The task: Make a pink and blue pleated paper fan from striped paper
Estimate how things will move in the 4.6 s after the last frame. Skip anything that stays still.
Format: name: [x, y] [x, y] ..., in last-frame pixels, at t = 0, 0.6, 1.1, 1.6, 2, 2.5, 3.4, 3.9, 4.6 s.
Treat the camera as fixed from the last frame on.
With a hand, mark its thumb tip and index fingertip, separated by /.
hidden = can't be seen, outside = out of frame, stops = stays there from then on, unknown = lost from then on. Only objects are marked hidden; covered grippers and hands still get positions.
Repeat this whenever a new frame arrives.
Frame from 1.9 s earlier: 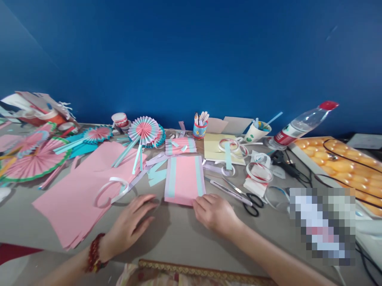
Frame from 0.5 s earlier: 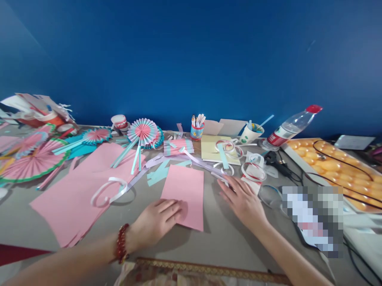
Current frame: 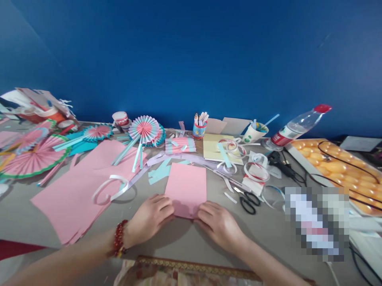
left hand: [176, 214]/[171, 218] [172, 209]/[167, 213] [172, 204]/[166, 210] [172, 206]/[167, 209] stops
right hand: [197, 218]/[199, 223] [208, 213]/[209, 218] [207, 207]/[209, 212] [197, 207]/[199, 212] [197, 209]/[199, 213] [197, 210]/[199, 212] [196, 210]/[199, 212] [197, 209]/[200, 214] [197, 211]/[203, 216]

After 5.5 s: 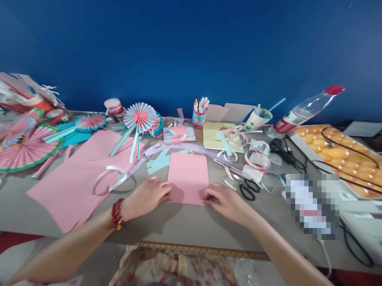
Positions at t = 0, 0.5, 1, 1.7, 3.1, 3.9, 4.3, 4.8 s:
pink paper sheet with blue stripes: [188, 178] [188, 177] [188, 178] [188, 177] [188, 178] [189, 179] [191, 175] [183, 160]
left hand: [172, 196]/[167, 196] [172, 197]/[166, 196] [172, 197]/[166, 196] [167, 199]/[186, 199] [157, 239]/[171, 208] [167, 201]/[173, 200] [178, 213]/[180, 215] [167, 191]/[170, 194]
right hand: [206, 199]/[207, 203] [206, 198]/[209, 203] [205, 200]/[208, 202] [208, 201]/[199, 202] [205, 213]/[199, 203] [193, 204]/[192, 206] [195, 199]/[193, 204] [191, 214]/[179, 203]

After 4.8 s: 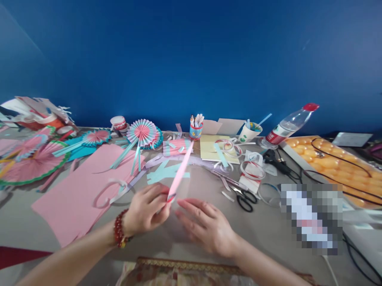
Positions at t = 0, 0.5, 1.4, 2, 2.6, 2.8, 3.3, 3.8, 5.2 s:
pink paper sheet with blue stripes: [180, 172] [185, 189] stops
left hand: [166, 201]/[168, 205] [182, 215]/[182, 214] [172, 201]/[170, 205] [172, 202]/[169, 206] stops
right hand: [189, 225]/[177, 214] [201, 223]/[199, 212] [198, 205]/[198, 207] [199, 205]/[199, 208] [198, 205]/[199, 207] [198, 205]/[200, 208] [199, 206]/[203, 211] [200, 208]/[203, 210] [200, 209]/[202, 210]

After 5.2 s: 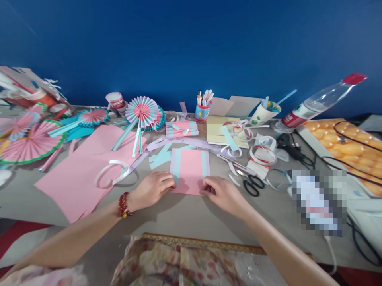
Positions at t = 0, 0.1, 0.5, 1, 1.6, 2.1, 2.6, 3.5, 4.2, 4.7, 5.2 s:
left hand: [175, 187]/[173, 190] [174, 186]/[173, 190] [171, 187]/[176, 190] [172, 187]/[176, 190] [171, 187]/[175, 190] [171, 187]/[174, 191] [170, 188]/[187, 192] [163, 197]/[176, 194] [185, 223]/[191, 191] [166, 218]/[171, 192] [154, 200]/[162, 195]
right hand: [204, 192]/[206, 193] [204, 192]/[206, 193] [207, 190]/[207, 194] [207, 190]/[208, 193] [207, 192]/[209, 194] [207, 192]/[209, 194] [209, 192]/[200, 192] [212, 191]/[204, 193] [216, 204]/[205, 197] [226, 207]/[211, 196] [196, 192]/[195, 194]

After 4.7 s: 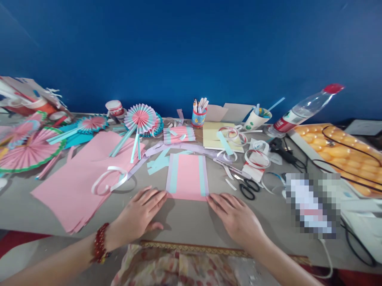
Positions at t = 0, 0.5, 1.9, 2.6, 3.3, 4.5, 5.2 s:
left hand: [164, 224]/[169, 197] [152, 206]/[160, 201] [175, 201]/[177, 202] [171, 194]/[172, 195] [171, 191]/[169, 195] [171, 193]/[168, 198] [171, 193]/[167, 198]
right hand: [224, 211]/[209, 200] [194, 197]/[193, 199] [204, 203]/[201, 205] [198, 197]/[198, 200] [198, 193]/[197, 195] [199, 193]/[198, 196] [203, 194]/[203, 200]

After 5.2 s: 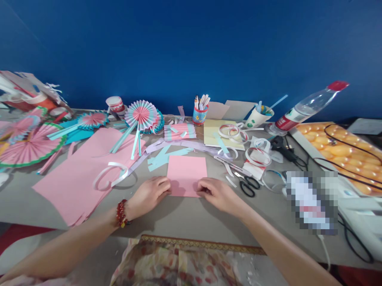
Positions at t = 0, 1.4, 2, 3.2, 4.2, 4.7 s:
left hand: [171, 189]/[167, 194] [171, 190]/[167, 195] [169, 189]/[167, 194] [167, 194]/[185, 193] [177, 223]/[176, 203] [165, 241]/[174, 201]
right hand: [203, 191]/[203, 196] [202, 192]/[201, 195] [205, 191]/[205, 195] [211, 195]/[204, 196] [206, 210]/[204, 202] [206, 210]/[201, 198]

